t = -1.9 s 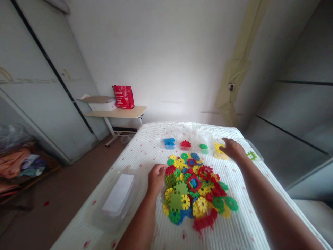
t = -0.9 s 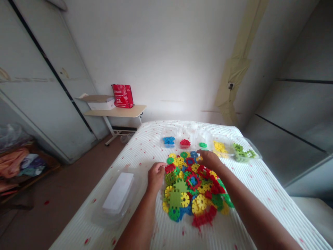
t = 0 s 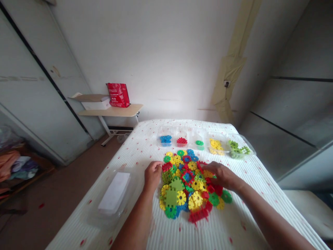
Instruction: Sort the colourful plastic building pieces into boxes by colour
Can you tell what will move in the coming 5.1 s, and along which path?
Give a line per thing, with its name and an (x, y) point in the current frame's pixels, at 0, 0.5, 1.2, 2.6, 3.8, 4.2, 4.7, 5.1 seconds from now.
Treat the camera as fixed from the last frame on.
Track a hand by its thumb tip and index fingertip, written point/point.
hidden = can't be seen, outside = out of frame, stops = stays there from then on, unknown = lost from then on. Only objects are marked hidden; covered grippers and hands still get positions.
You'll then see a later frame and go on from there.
yellow gear piece: (208, 174) (208, 175) (210, 172) (209, 173) (210, 163) (212, 163) (220, 142) (213, 143)
right hand: (210, 178)/(201, 169) (209, 180)/(201, 169) (214, 173)/(207, 161) (210, 178)/(202, 169) (210, 168)/(206, 155) (212, 168)/(208, 155) (219, 144)/(217, 137) (216, 147)/(215, 146)

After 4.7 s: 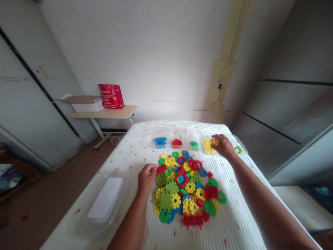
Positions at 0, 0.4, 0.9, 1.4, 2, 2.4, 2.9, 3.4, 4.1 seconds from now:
yellow gear piece: (214, 142) (207, 143) hidden hidden hidden hidden hidden hidden hidden
left hand: (155, 168)/(157, 166) (156, 168)/(158, 167) (171, 174)/(168, 165) (168, 170)/(170, 169) (166, 170)/(168, 170) (168, 174)/(170, 171) (182, 188)/(185, 177) (175, 179)/(178, 175) (173, 178)/(175, 172)
right hand: (212, 144)/(211, 138) (210, 147)/(209, 147) (209, 193)/(207, 173) (214, 175)/(209, 171) (202, 173)/(203, 169) (204, 172)/(202, 171) (202, 183)/(196, 183) (204, 176)/(198, 174) (200, 183)/(195, 177)

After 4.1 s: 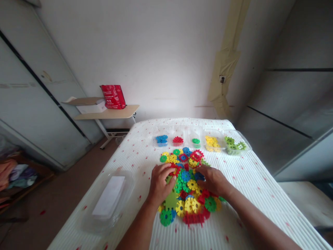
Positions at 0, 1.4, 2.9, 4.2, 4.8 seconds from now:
left hand: (173, 176)/(175, 170) (160, 168)/(163, 166) (174, 176)/(173, 162) (168, 169)/(168, 166) (169, 169)/(170, 167)
right hand: (201, 181)/(196, 175) (187, 178)/(184, 172) (210, 167)/(208, 167) stops

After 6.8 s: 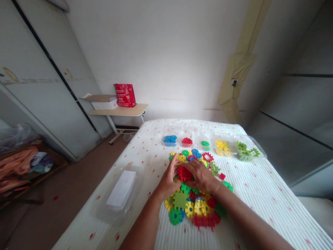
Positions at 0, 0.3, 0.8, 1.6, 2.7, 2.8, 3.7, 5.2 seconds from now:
red gear piece: (184, 174) (185, 170) (186, 131) (186, 135) stops
red square frame piece: (208, 157) (208, 157) (208, 157) (208, 157) (208, 157) (208, 157) (209, 159) (217, 165)
olive green gear piece: hidden hidden hidden hidden (172, 170) (172, 171) (180, 170) (180, 170)
long red toothed piece: (206, 221) (206, 221) (206, 221) (206, 221) (193, 196) (194, 195) (195, 216) (195, 216)
left hand: (180, 182)/(175, 155) (177, 179)/(173, 154) (172, 171)/(168, 155) (168, 169)/(167, 156) (190, 206)/(188, 174) (189, 204)/(188, 172) (171, 163)/(174, 161) (172, 163)/(175, 161)
right hand: (188, 183)/(181, 166) (188, 175)/(183, 160) (186, 135)/(186, 128) (196, 128)/(192, 127) (202, 201)/(203, 174) (204, 197)/(204, 173) (214, 163)/(212, 163) (216, 170)/(218, 167)

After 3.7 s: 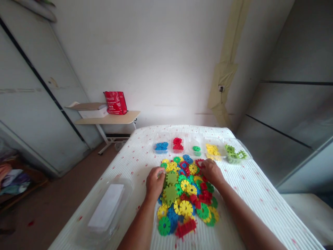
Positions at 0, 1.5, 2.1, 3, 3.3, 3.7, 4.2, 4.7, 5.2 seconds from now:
red square frame piece: (200, 164) (207, 170) (201, 178) (183, 163) (182, 163) (184, 151) (176, 140) stops
right hand: (205, 168)/(203, 169) (205, 176)/(208, 172) (203, 184)/(197, 173) (184, 168)/(184, 159) (184, 167)/(185, 160) (183, 157)/(184, 148) (176, 141)/(175, 134) (203, 159)/(201, 160) (215, 170)/(213, 172)

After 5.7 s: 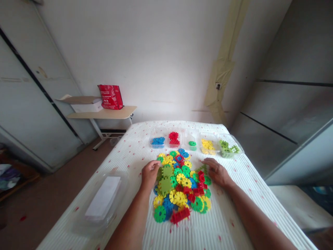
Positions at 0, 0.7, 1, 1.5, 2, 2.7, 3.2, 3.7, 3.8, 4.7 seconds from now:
olive green gear piece: (167, 171) (168, 170) (167, 170) (166, 171) (165, 170) (164, 168) (165, 167) (226, 139) (225, 139) (219, 144)
olive green square piece: (165, 185) (165, 185) (165, 185) (165, 185) (165, 186) (166, 171) (166, 170) (227, 140) (226, 141) (221, 146)
left hand: (159, 163)/(160, 163) (164, 176)/(166, 165) (164, 175)/(164, 166) (162, 170)/(162, 166) (158, 166)/(161, 162) (160, 169)/(162, 159) (160, 167)/(161, 158) (158, 164)/(159, 160) (158, 164)/(159, 160) (149, 161)/(150, 159)
right hand: (212, 172)/(202, 163) (210, 176)/(200, 166) (210, 176)/(200, 165) (187, 180)/(182, 172) (169, 195)/(164, 182) (169, 176)/(163, 162) (169, 176)/(164, 160) (224, 140)/(230, 136) (223, 140)/(229, 138) (177, 159)/(176, 157)

